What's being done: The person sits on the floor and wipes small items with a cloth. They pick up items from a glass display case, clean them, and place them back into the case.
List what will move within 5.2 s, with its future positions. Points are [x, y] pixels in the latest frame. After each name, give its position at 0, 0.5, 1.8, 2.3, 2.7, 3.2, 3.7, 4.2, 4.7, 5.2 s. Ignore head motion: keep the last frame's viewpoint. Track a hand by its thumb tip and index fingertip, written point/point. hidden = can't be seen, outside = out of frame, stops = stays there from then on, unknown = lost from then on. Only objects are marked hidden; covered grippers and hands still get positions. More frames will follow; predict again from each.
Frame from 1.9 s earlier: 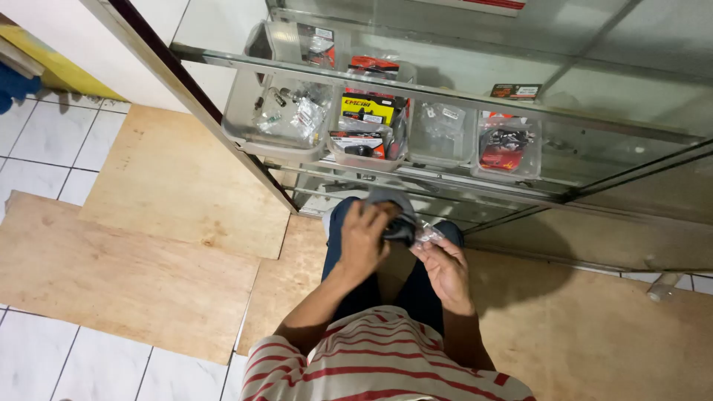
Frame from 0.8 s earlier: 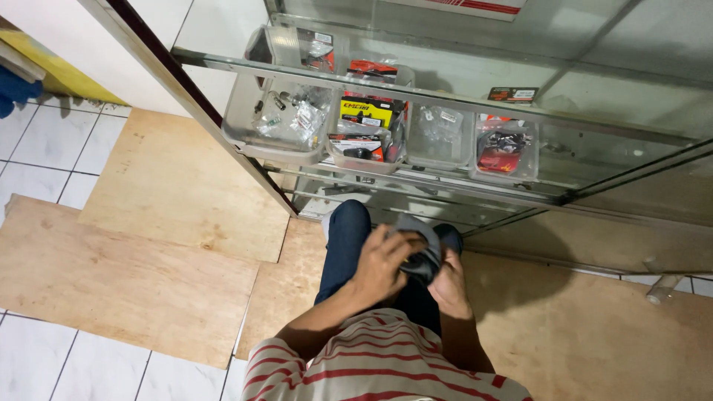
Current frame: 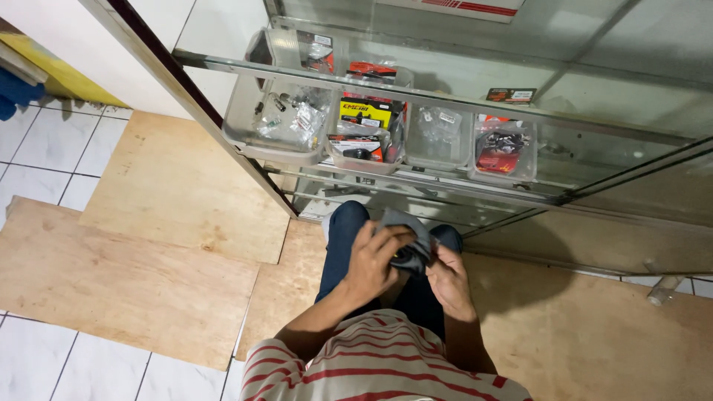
gray cloth: [410, 242] [427, 258] [409, 252] [379, 222] [414, 253] [415, 263] [379, 222] [411, 248] [424, 262] [417, 253]
small clear plastic parts packet: hidden hidden [433, 232] [419, 244] [422, 238] [426, 232] [419, 242] [415, 237] [411, 233] [413, 231]
left hand: [395, 262]/[410, 236] [405, 279]/[428, 255] [396, 277]/[409, 249] [367, 244]/[378, 216] [395, 277]/[415, 252] [395, 284]/[412, 261] [370, 243]/[378, 217] [392, 268]/[412, 245] [402, 282]/[427, 261] [398, 278]/[418, 251]
right hand: [426, 254]/[420, 248] [437, 256]/[436, 242] [432, 247]/[424, 229] [427, 252]/[416, 238] [422, 258]/[418, 243] [429, 247]/[421, 229] [427, 251]/[416, 238] [427, 257]/[418, 250] [436, 254]/[431, 242] [435, 252]/[430, 233]

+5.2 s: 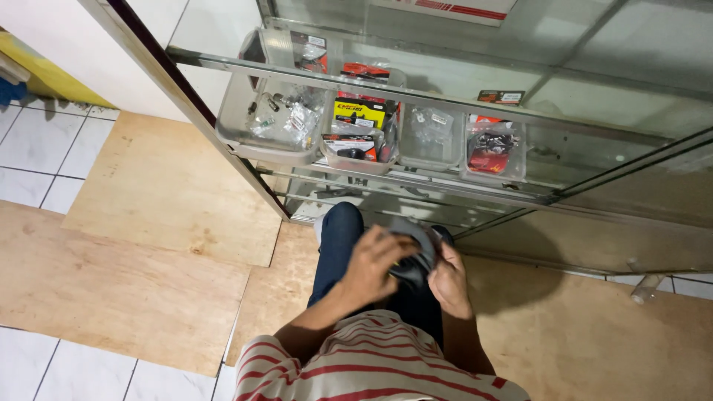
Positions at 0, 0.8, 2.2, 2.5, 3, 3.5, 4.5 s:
gray cloth: [412, 250] [420, 256] [416, 254] [377, 213] [406, 262] [399, 254] [395, 244]
small clear plastic parts packet: [407, 229] [411, 225] hidden [413, 248] [438, 243] [419, 264] [420, 265]
left hand: [393, 274]/[413, 248] [400, 278]/[422, 251] [396, 279]/[414, 251] [369, 239]/[374, 209] [397, 280]/[409, 251] [403, 267]/[404, 239] [382, 266]/[395, 240]
right hand: [429, 250]/[424, 231] [427, 250]/[420, 238] [426, 253]/[418, 241] [422, 254]/[411, 242] [430, 250]/[429, 236] [420, 264]/[419, 259] [418, 264]/[414, 262]

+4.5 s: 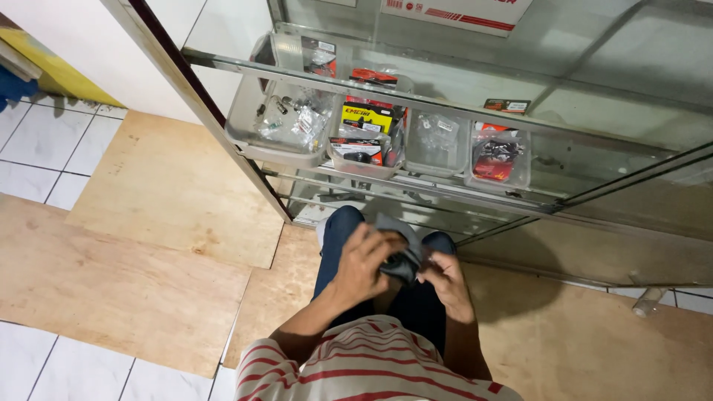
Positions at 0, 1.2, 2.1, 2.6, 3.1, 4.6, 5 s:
gray cloth: [400, 247] [366, 239] [334, 256] [275, 285] [270, 321] [348, 264] [366, 277]
small clear plastic parts packet: [422, 271] [444, 214] [357, 133] [313, 131] hidden hidden hidden
left hand: [386, 269]/[400, 243] [353, 260]/[368, 236] [322, 273]/[333, 249] [271, 308]/[273, 278] [263, 341]/[267, 315] [344, 290]/[351, 264] [357, 290]/[367, 279]
right hand: [421, 269]/[417, 267] [452, 219]/[450, 212] [366, 164]/[358, 131] [306, 111]/[307, 92] unknown

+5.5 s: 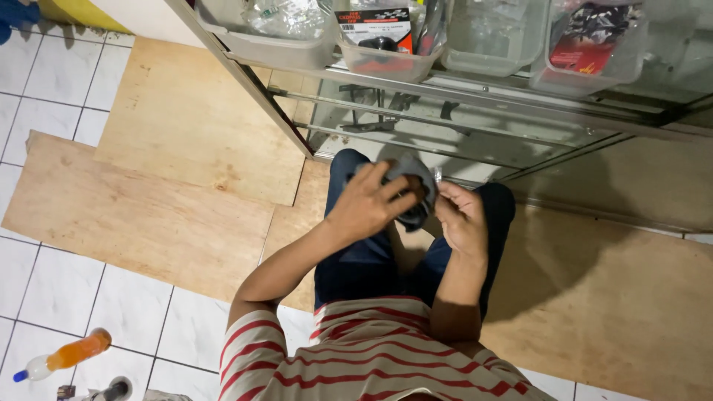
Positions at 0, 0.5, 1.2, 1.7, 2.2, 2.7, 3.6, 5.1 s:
gray cloth: [413, 189] [421, 200] [419, 180] [416, 186] [428, 209] [427, 215] [412, 171] [424, 203]
small clear plastic parts packet: [438, 178] [444, 181] hidden hidden hidden hidden [442, 188] [455, 180]
left hand: [401, 202]/[414, 192] [408, 213]/[421, 204] [402, 202]/[424, 185] [404, 204]/[420, 193] [408, 221]/[427, 211] [409, 229]/[429, 220] [400, 191]/[415, 177] [401, 219]/[422, 206]
right hand: [435, 197]/[428, 185] [438, 201]/[432, 186] [437, 203]/[430, 194] [431, 211]/[423, 200] [434, 212]/[427, 200] [436, 207]/[429, 194] [440, 202]/[435, 191] [449, 198]/[444, 182]

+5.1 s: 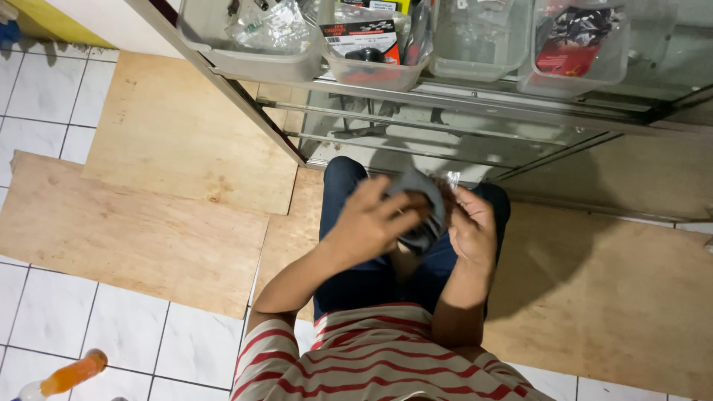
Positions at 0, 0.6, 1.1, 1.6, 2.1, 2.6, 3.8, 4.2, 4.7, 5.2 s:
gray cloth: [420, 208] [418, 199] [401, 169] [414, 183] [426, 203] [427, 211] [421, 211] [414, 178] [431, 207] [425, 221]
small clear plastic parts packet: [450, 184] [446, 181] [437, 192] [442, 193] [445, 190] [449, 188] [452, 189] [434, 203] [434, 195] [434, 186]
left hand: [398, 225]/[418, 212] [399, 219]/[419, 202] [388, 199]/[406, 174] [401, 206]/[417, 185] [411, 216]/[427, 206] [411, 224]/[430, 213] [399, 229]/[423, 212] [402, 197]/[416, 182] [415, 225]/[434, 213] [405, 238]/[431, 223]
right hand: [445, 202]/[439, 186] [436, 204]/[430, 193] [440, 205]/[435, 191] [436, 210]/[429, 202] [433, 212]/[425, 200] [439, 208]/[431, 196] [440, 211]/[432, 200] [435, 213]/[428, 208] [435, 215]/[428, 201] [439, 211]/[431, 199]

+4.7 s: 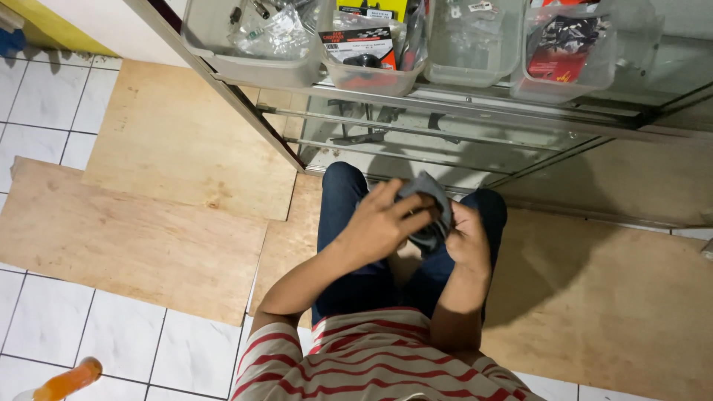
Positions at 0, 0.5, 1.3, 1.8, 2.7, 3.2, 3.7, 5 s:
gray cloth: [428, 209] [422, 223] [432, 232] [396, 185] [429, 212] [433, 221] [421, 197] [408, 181]
left hand: [412, 227]/[431, 215] [402, 240]/[428, 225] [409, 256]/[433, 237] [386, 219]/[402, 186] [411, 231]/[435, 218] [407, 234]/[436, 222] [405, 216]/[425, 198] [398, 203]/[414, 183]

